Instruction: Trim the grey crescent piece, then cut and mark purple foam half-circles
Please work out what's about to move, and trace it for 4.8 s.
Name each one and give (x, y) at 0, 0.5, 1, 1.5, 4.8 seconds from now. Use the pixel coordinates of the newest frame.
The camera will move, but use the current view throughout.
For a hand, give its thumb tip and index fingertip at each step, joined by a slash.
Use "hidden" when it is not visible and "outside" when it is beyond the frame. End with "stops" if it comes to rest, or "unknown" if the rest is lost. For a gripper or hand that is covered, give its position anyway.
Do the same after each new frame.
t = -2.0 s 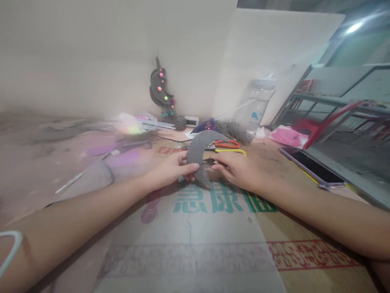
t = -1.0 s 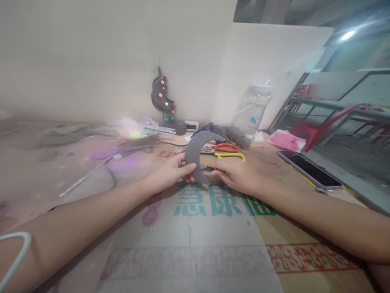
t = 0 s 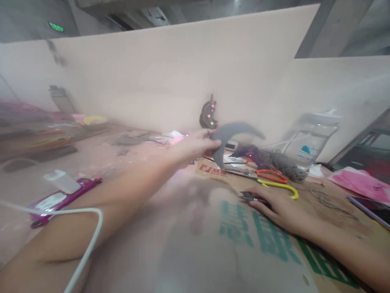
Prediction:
grey crescent piece: (227, 132) (203, 103) (195, 96) (189, 138) (182, 154)
small dark thread snips: (251, 198) (241, 196) (241, 198) (239, 197) hidden
translucent plastic sheet: (204, 244) (204, 244) (204, 244) (204, 244) (266, 253)
left hand: (223, 145)/(222, 142) (201, 118)/(203, 114) (189, 114)/(191, 111) (183, 145)/(182, 143) (200, 176)/(200, 174)
right hand: (251, 201)/(245, 196) (237, 199)/(238, 194) (232, 200)/(237, 195) (233, 198)/(238, 193) (191, 226)/(191, 220)

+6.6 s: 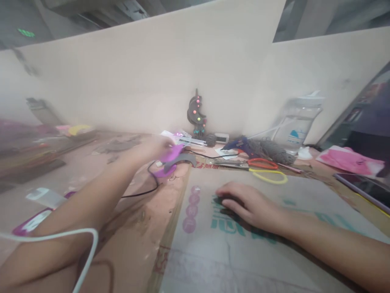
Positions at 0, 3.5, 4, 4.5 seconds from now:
purple foam half-circle: (172, 154) (229, 198) (229, 198) (245, 196)
lavender pen: hidden hidden (233, 135) (345, 129)
right hand: (225, 200)/(218, 196) (200, 159)/(198, 153) (237, 142)/(223, 133) (381, 72)/(377, 92)

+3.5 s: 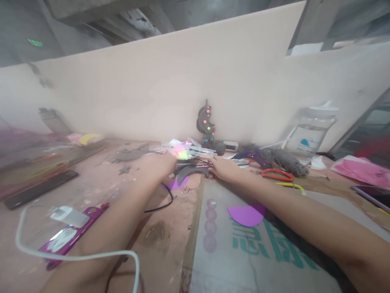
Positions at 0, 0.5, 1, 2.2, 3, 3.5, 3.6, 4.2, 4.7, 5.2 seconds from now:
purple foam half-circle: (247, 215) (247, 215) (263, 211) (275, 212) (275, 205) stops
lavender pen: hidden (254, 154) (375, 152) (318, 190) (291, 192) (291, 192) (292, 192) (290, 192) (291, 191) (286, 184)
right hand: (210, 169)/(208, 162) (262, 164)/(243, 152) outside (331, 139)/(332, 159) (291, 152)/(302, 166) (291, 156)/(302, 165) (292, 153)/(302, 165) (288, 153)/(301, 165) (289, 156)/(302, 166) (283, 154)/(293, 162)

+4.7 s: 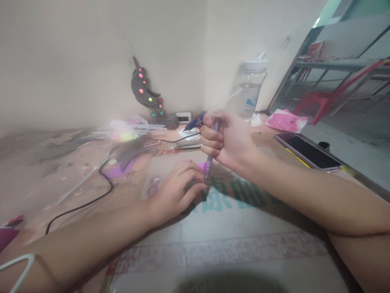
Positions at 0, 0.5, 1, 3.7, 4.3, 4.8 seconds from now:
purple foam half-circle: (203, 167) (203, 167) (203, 167) (203, 167) (203, 167) (211, 170)
lavender pen: (211, 151) (205, 146) (211, 134) hidden (209, 139) (234, 157)
yellow-handled scissors: (214, 147) (214, 147) (214, 147) hidden (114, 180) (114, 180)
left hand: (203, 186)/(203, 188) (209, 196)/(210, 180) (199, 206)/(196, 187) (204, 207)/(209, 186) (206, 209)/(206, 185) (236, 213)/(226, 185)
right hand: (210, 117)/(216, 124) (204, 115)/(207, 121) (209, 86)/(199, 104) unknown

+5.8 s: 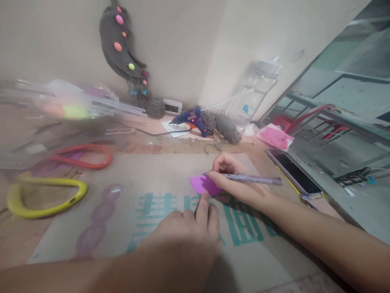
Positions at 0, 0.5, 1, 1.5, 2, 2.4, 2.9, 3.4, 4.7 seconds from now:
lavender pen: (245, 178) (259, 166) (257, 170) (241, 171) (235, 170) (232, 172) (230, 173) (232, 170) (236, 168)
left hand: (208, 234)/(210, 208) (213, 235)/(215, 203) (219, 232)/(213, 201) (224, 238)/(213, 207) (221, 234)/(210, 208) (223, 237)/(212, 207) (217, 237)/(213, 206) (222, 236)/(212, 206) (220, 235)/(212, 206)
right hand: (208, 174)/(217, 172) (222, 159)/(229, 162) (215, 167)/(227, 170) (200, 171)/(213, 172) (200, 172)/(212, 175) (199, 171)/(211, 175) (194, 175)/(209, 176) (199, 178)/(212, 179) (203, 172)/(215, 174)

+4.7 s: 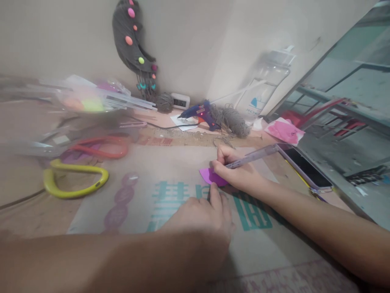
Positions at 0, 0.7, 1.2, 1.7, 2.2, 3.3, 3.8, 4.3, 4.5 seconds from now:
lavender pen: (246, 160) (249, 155) (257, 158) (252, 159) (260, 150) (250, 158) (249, 158) (253, 154) (251, 156)
right hand: (213, 164)/(224, 166) (214, 161)/(227, 165) (217, 157)/(226, 160) (216, 160)/(228, 163) (225, 145)/(234, 154) (215, 160)/(227, 163) (214, 164)/(225, 166) (219, 158)/(231, 162) (218, 160)/(230, 163)

